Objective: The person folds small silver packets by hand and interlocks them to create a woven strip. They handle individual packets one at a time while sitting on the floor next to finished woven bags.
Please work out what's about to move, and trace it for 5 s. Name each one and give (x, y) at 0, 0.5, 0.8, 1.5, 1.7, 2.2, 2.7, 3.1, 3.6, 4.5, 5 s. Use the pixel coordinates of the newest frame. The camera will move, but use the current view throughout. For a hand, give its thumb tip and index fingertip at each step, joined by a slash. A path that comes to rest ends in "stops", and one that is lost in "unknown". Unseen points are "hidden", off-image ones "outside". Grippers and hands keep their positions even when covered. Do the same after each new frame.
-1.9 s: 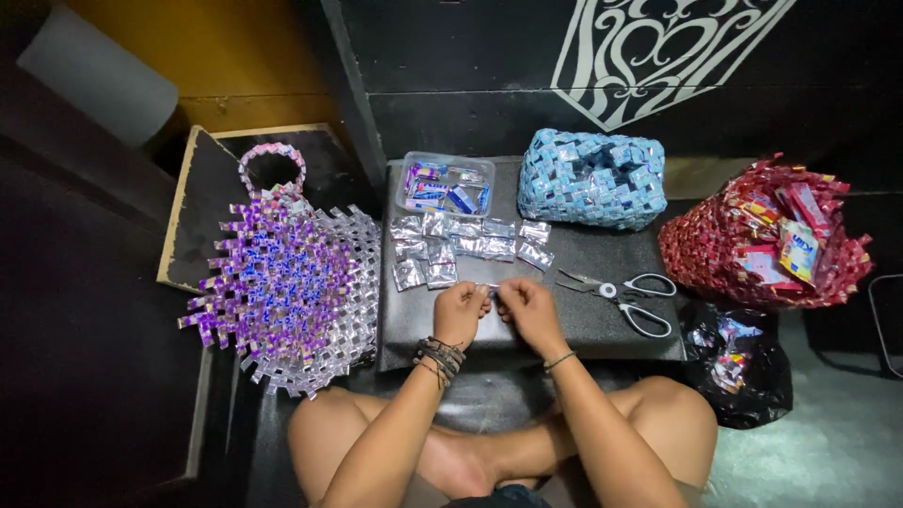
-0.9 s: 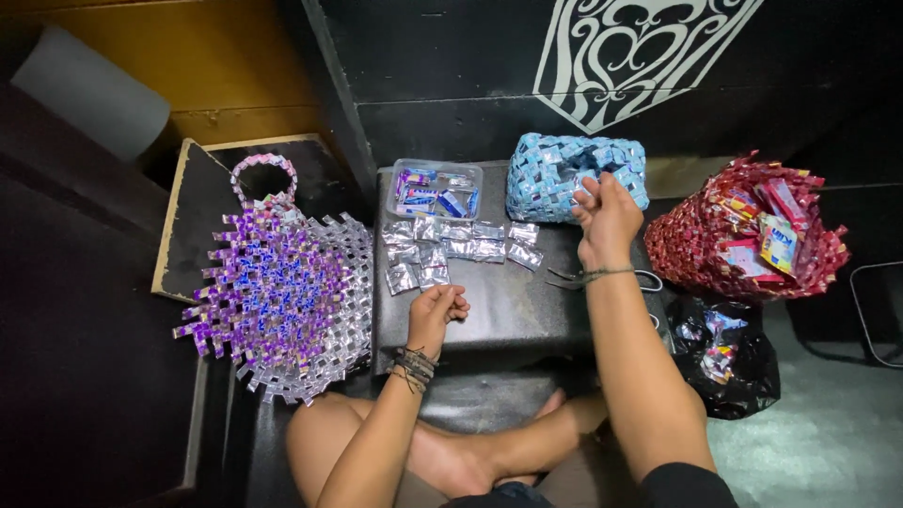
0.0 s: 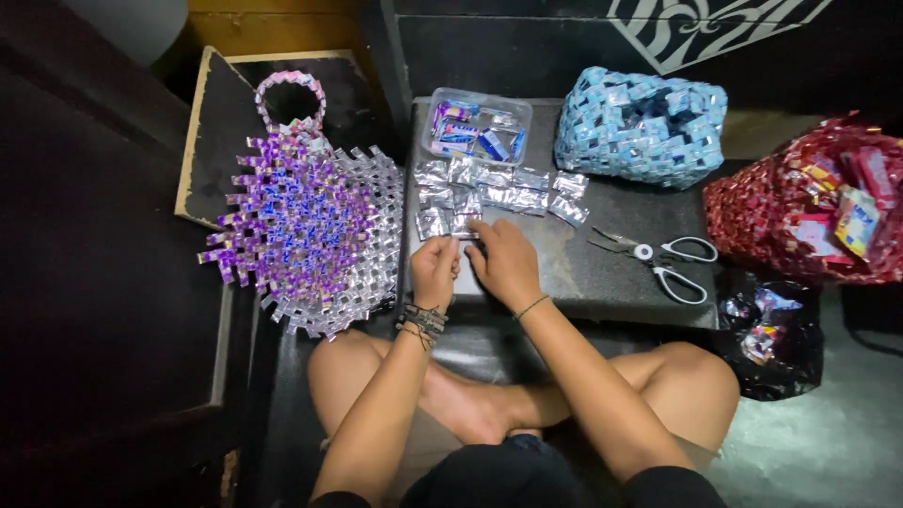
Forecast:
small silver foil packet: (464, 226) (513, 252) (505, 241) (510, 243) (506, 241) (506, 237) (509, 240) (508, 239) (507, 244) (504, 234) (507, 233)
left hand: (454, 236)/(458, 259) (482, 244)/(469, 253) (503, 232)/(480, 217) (501, 235)/(500, 231) (500, 236)/(500, 231) (493, 236)/(499, 226) (504, 231)/(505, 225) (504, 240)/(506, 231) (502, 237)/(506, 232) (497, 232)/(499, 231) (506, 233)/(506, 233)
right hand: (468, 250)/(472, 227) (510, 256)/(526, 242) (513, 237)/(517, 230) (521, 232)/(519, 229) (514, 240)/(513, 230) (521, 236)/(516, 228) (525, 240)/(516, 232) (525, 227)/(517, 224) (514, 238)/(513, 234) (512, 230)/(515, 231) (515, 229)/(515, 230)

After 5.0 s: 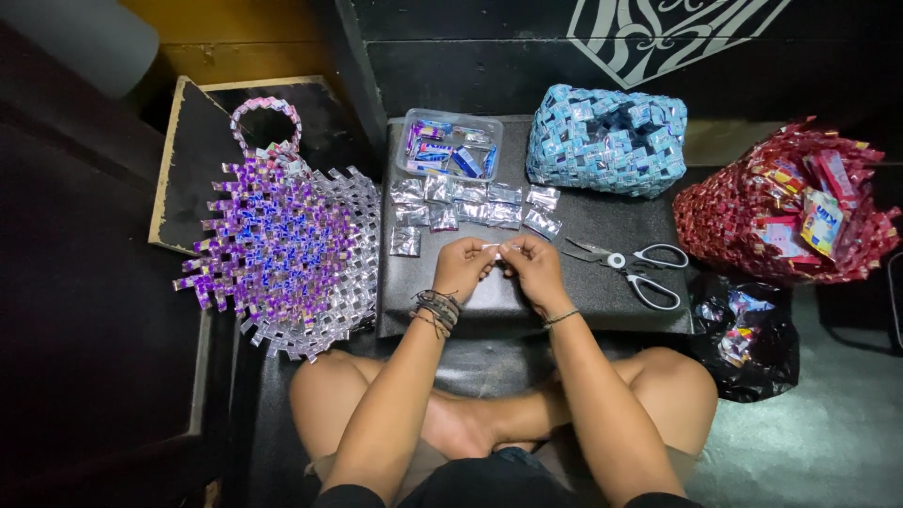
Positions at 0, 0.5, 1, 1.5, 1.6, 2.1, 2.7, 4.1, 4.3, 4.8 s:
small silver foil packet: (494, 251) (498, 248) (501, 245) (502, 237) (504, 235) (487, 234) (490, 230) (486, 233) stops
left hand: (493, 251)/(493, 252) (484, 245)/(489, 247) (492, 244)/(491, 255) (489, 240)/(493, 246) (485, 244)/(490, 249) (480, 239)/(486, 246) (483, 227)/(487, 233) (478, 232)/(481, 233) (475, 232)/(482, 235) (463, 231)/(482, 234)
right hand: (501, 247)/(501, 248) (515, 239)/(507, 249) (515, 235)/(507, 245) (497, 233)/(495, 240) (499, 229)/(498, 239) (502, 223)/(495, 235) (504, 224)/(493, 231) (488, 224)/(486, 232) (497, 221)/(489, 236) (513, 224)/(495, 236)

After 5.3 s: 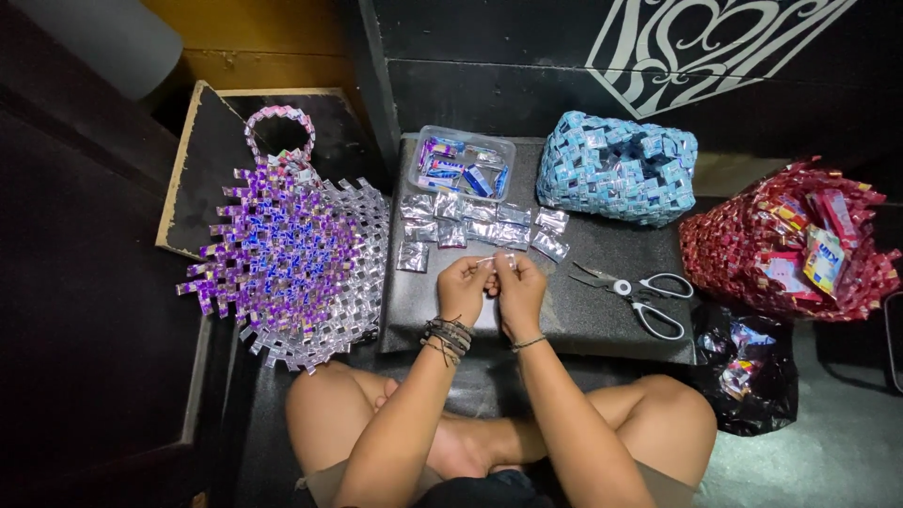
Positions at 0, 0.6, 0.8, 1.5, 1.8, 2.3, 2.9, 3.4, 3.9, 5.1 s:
small silver foil packet: (497, 262) (490, 262) (494, 260) (507, 278) (505, 278) (506, 278) (515, 295) (518, 303) (524, 306) (534, 313)
left hand: (490, 266)/(491, 265) (473, 256)/(483, 267) (475, 253)/(483, 264) (495, 281)/(498, 271) (492, 281)/(495, 272) (490, 283)/(495, 275) (499, 291)/(511, 274) (501, 301)/(513, 277) (501, 300)/(513, 293) (514, 308)/(531, 292)
right hand: (501, 253)/(497, 262) (513, 250)/(497, 266) (521, 250)/(504, 264) (521, 284)/(522, 271) (521, 288)/(524, 279) (511, 291)/(517, 282) (527, 293)/(525, 295) (518, 335)/(526, 317) (519, 318)/(538, 300) (551, 316)/(550, 299)

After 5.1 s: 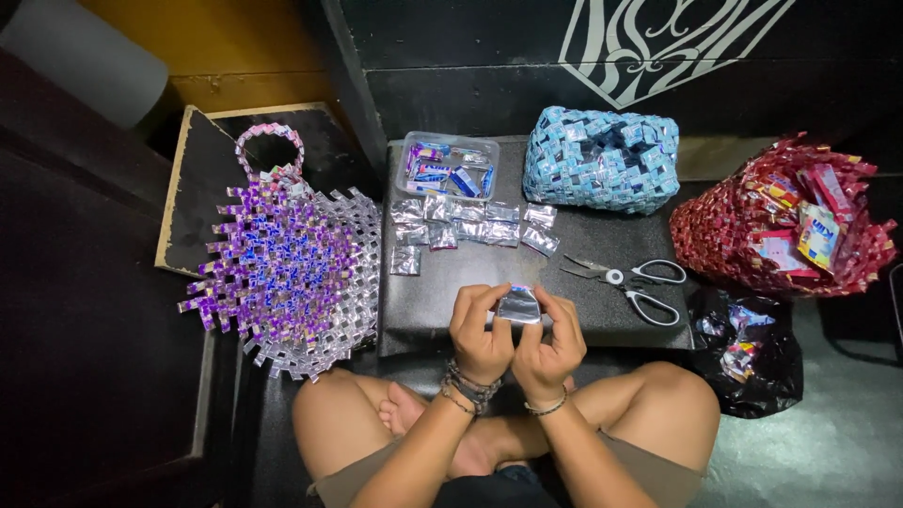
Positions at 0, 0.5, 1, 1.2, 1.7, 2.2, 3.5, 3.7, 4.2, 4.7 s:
small silver foil packet: (518, 305) (524, 327) (528, 329) (526, 329) (521, 347) (527, 361) (515, 328) (507, 304) (502, 311) (503, 320)
left hand: (498, 301)/(513, 285) (511, 317)/(519, 311) (516, 324)/(517, 306) (512, 323)/(520, 307) (505, 352)/(512, 340) (516, 360)/(508, 355) (502, 325)/(486, 326) (491, 300)/(477, 314) (493, 308)/(480, 315) (485, 308)/(476, 323)
right hand: (535, 307)/(533, 290) (535, 328)/(534, 316) (527, 334)/(543, 307) (530, 330)/(539, 307) (525, 357)/(524, 337) (534, 371)/(542, 359) (539, 314)/(555, 329) (566, 289)/(533, 283) (525, 318)/(523, 317) (562, 280)/(525, 291)

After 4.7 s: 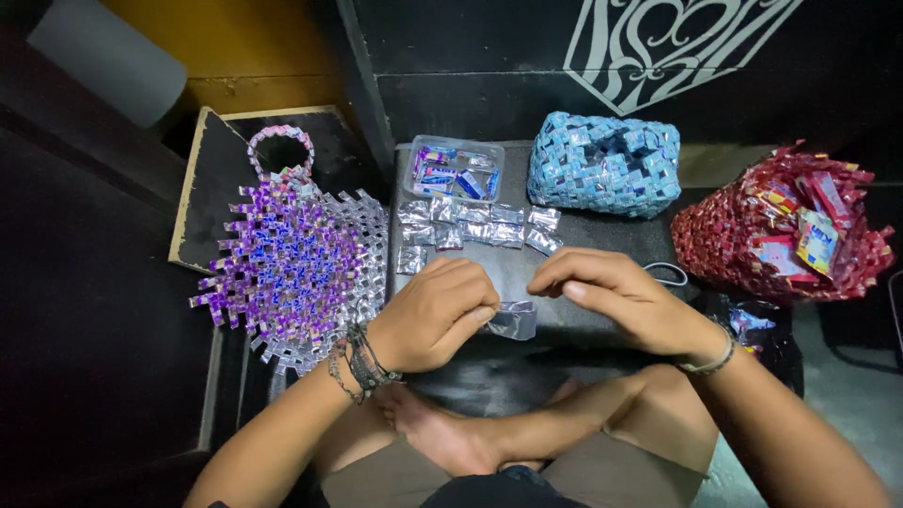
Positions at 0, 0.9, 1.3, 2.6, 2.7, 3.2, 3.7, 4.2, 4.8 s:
small silver foil packet: (512, 319) (526, 343) (521, 317) (506, 289) (509, 290) (508, 301) stops
left hand: (495, 306)/(486, 321) (514, 328)/(515, 329) (524, 321)/(520, 295) (502, 288)/(496, 279) (501, 291)/(495, 279) (501, 303)/(499, 290) (494, 301)/(495, 296) (493, 298)/(492, 298) (489, 300)/(489, 302)
right hand: (571, 282)/(534, 293) (542, 337)/(532, 341) (538, 318)/(548, 331) (512, 294)/(518, 271) (514, 297)/(521, 272) (516, 307)/(519, 288) (523, 308)/(518, 304) (541, 282)/(518, 283) (519, 316)/(517, 300)

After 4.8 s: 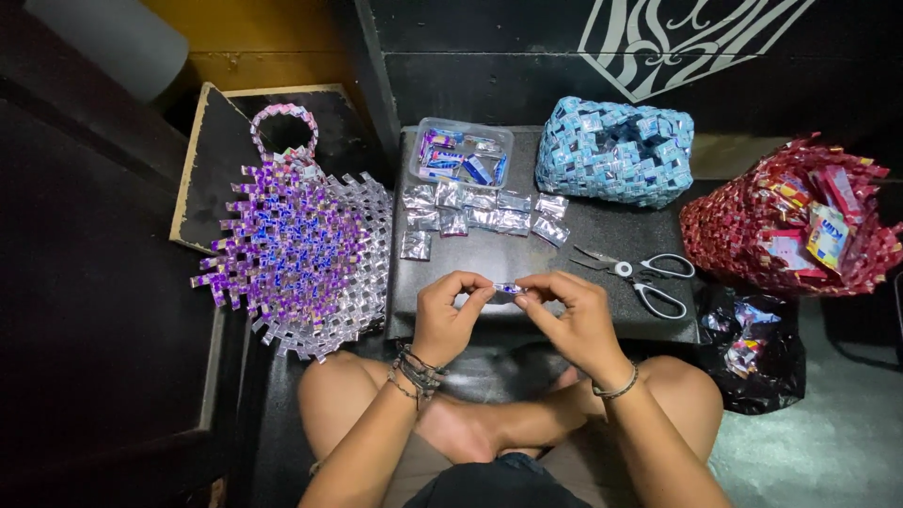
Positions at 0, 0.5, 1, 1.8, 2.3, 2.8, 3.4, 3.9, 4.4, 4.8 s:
small silver foil packet: (508, 291) (509, 312) (506, 314) (514, 286) (521, 290) (523, 307) (515, 326) (518, 332) (531, 328) (531, 318)
left hand: (489, 287)/(490, 288) (499, 301)/(499, 305) (494, 298)/(501, 293) (500, 297)/(502, 283) (500, 291)/(504, 276) (512, 305)/(516, 296) (507, 308)/(493, 316) (507, 315)/(505, 320) (513, 317)/(508, 321) (516, 318)/(526, 296)
right hand: (521, 302)/(518, 286) (515, 314)/(535, 318) (526, 324)/(538, 328) (525, 297)/(508, 293) (540, 299)/(537, 283) (532, 313)/(529, 299) (531, 324)/(530, 330) (535, 332)/(540, 337) (551, 321)/(565, 336) (555, 316)/(552, 330)

